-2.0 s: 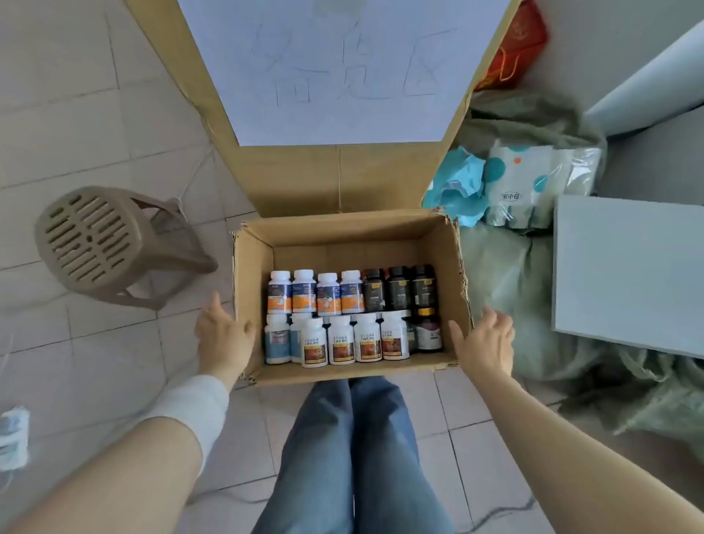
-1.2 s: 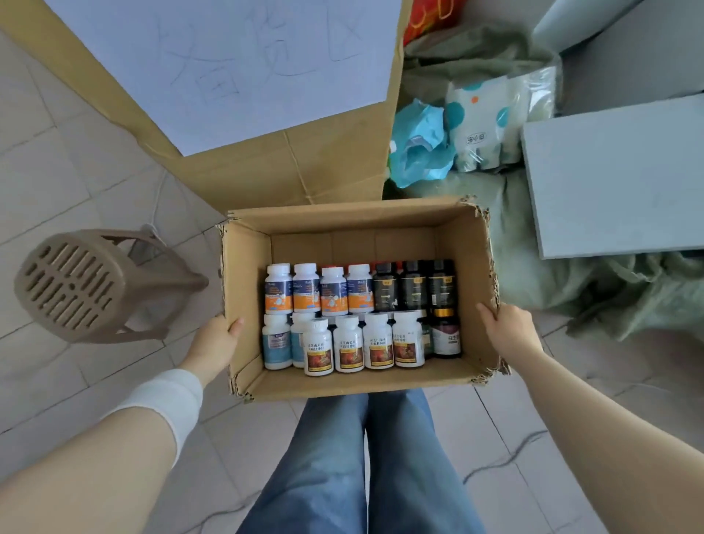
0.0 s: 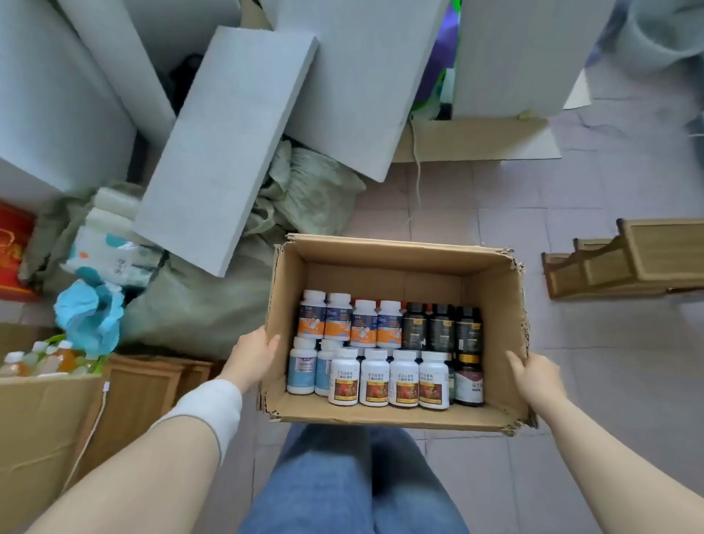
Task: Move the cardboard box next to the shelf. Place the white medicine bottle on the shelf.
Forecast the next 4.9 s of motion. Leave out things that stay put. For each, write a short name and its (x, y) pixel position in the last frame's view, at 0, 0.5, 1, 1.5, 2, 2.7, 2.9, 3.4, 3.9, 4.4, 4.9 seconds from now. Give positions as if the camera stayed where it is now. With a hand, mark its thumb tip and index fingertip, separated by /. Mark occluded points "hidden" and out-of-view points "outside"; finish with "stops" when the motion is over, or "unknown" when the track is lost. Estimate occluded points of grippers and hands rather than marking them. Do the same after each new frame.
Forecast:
open cardboard box: (394, 333) (569, 303) outside outside outside outside outside stops
white bottle with brown label: (404, 379) (557, 349) outside outside outside outside outside outside outside outside hidden
white bottle with brown label: (433, 381) (578, 369) outside outside outside outside outside outside outside outside hidden
white bottle with brown label: (344, 377) (501, 314) (677, 302) outside outside outside stops
white bottle with brown label: (374, 378) (529, 331) outside outside outside outside outside stops
bottle with orange and blue label: (364, 324) (536, 285) (693, 278) outside outside outside stops
bottle with orange and blue label: (389, 325) (560, 299) outside outside outside outside stops
bottle with orange and blue label: (312, 314) (509, 247) (693, 239) outside outside outside outside stops
bottle with orange and blue label: (338, 317) (527, 264) (703, 257) outside outside outside stops
black medicine bottle: (415, 326) (587, 314) outside outside outside outside stops
black medicine bottle: (441, 328) (610, 332) outside outside outside outside stops
left hand: (276, 330)/(272, 332) (468, 242)/(455, 245) (645, 229)/(622, 233) outside/(697, 213) outside outside/(699, 232) outside outside outside outside unknown
right hand: (509, 350)/(514, 365) (678, 387)/(687, 412) outside outside outside outside outside outside outside outside unknown

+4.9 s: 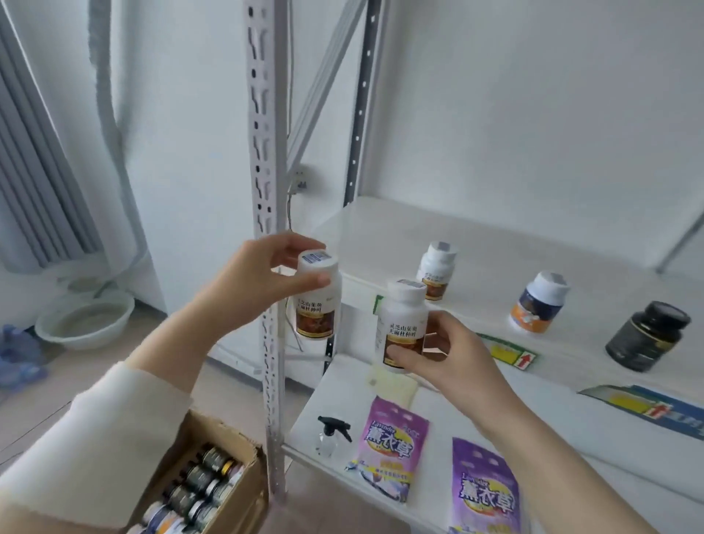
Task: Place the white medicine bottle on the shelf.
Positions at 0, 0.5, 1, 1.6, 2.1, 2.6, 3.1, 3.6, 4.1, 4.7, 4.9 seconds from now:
white bottle with brown label: (317, 294) (436, 194) (447, 198) (459, 198) stops
white bottle with brown label: (401, 325) (491, 207) (458, 207) stops
white bottle with brown label: outside outside outside outside outside outside outside outside outside outside (121, 501)
white bottle with brown label: outside outside outside outside outside outside outside outside outside (178, 518) (174, 466)
left hand: (331, 279)/(328, 250) (450, 178)/(447, 163) (458, 189)/(458, 180) (467, 197)/(467, 187) (459, 181)/(454, 172) (396, 161)/(396, 149) (189, 245)/(190, 227) (64, 470)/(61, 461) outside (126, 532)/outside (104, 482)/(102, 487)
right hand: (384, 349)/(401, 317) (469, 225)/(481, 210) (445, 219)/(460, 207) (443, 224)/(458, 214) (447, 219)/(468, 205) (462, 185)/(471, 159) (246, 260)/(250, 231) (169, 421)/(170, 400) outside/(187, 527) (169, 528)/(187, 509) (165, 476)/(180, 461)

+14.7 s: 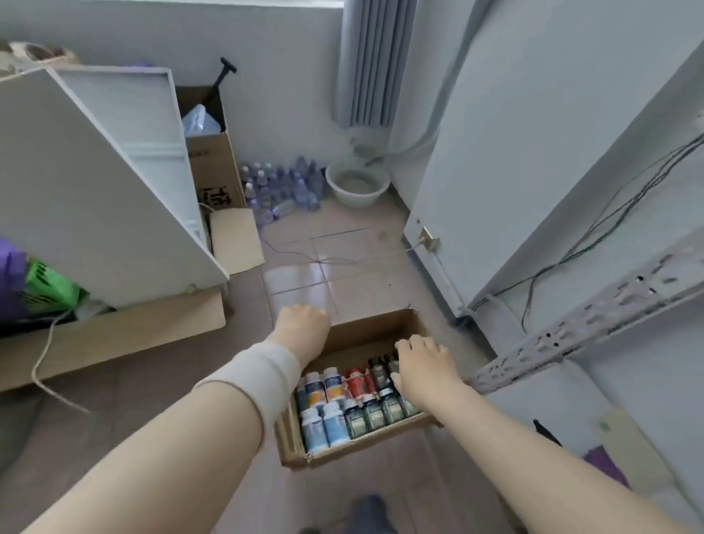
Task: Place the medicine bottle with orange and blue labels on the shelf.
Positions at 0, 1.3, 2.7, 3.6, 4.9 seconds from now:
bottle with orange and blue label: (300, 395) (318, 383) hidden outside outside
bottle with orange and blue label: (316, 390) (343, 375) hidden hidden hidden
left hand: (319, 331)/(319, 315) (323, 367)/(310, 372) unknown
right hand: (393, 367)/(399, 341) (336, 382)/(351, 378) unknown

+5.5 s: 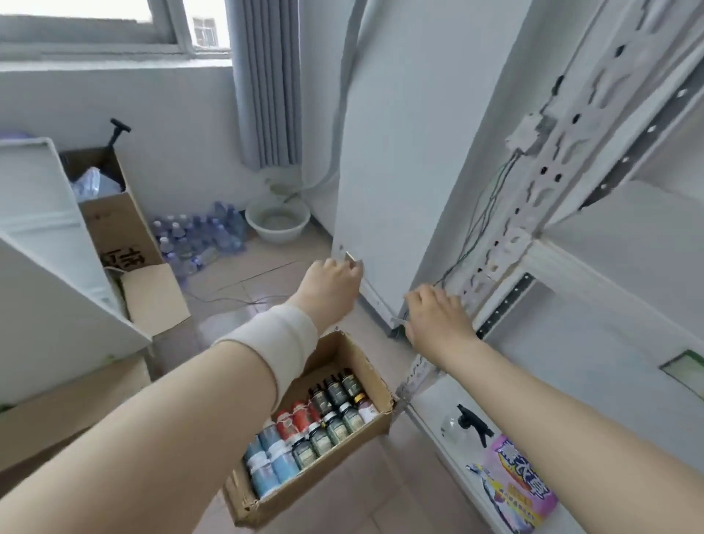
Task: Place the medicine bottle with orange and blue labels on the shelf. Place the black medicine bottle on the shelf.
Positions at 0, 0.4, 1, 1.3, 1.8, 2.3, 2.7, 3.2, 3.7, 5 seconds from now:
black medicine bottle: (320, 400) (320, 400) (320, 400) (318, 401) (295, 358) (369, 303) (668, 327) outside outside outside
black medicine bottle: (337, 391) (337, 391) (337, 391) (334, 390) (333, 351) (406, 348) outside hidden outside outside
left hand: (346, 286)/(352, 269) (283, 397)/(279, 388) (317, 393)/(304, 400) (321, 388)/(306, 395) (298, 346)/(296, 344) (380, 273)/(385, 281) outside unknown
right hand: (411, 315)/(410, 297) (346, 405)/(349, 390) (328, 393)/(327, 368) (330, 398)/(326, 379) (326, 358)/(331, 351) (392, 347)/(400, 339) outside unknown

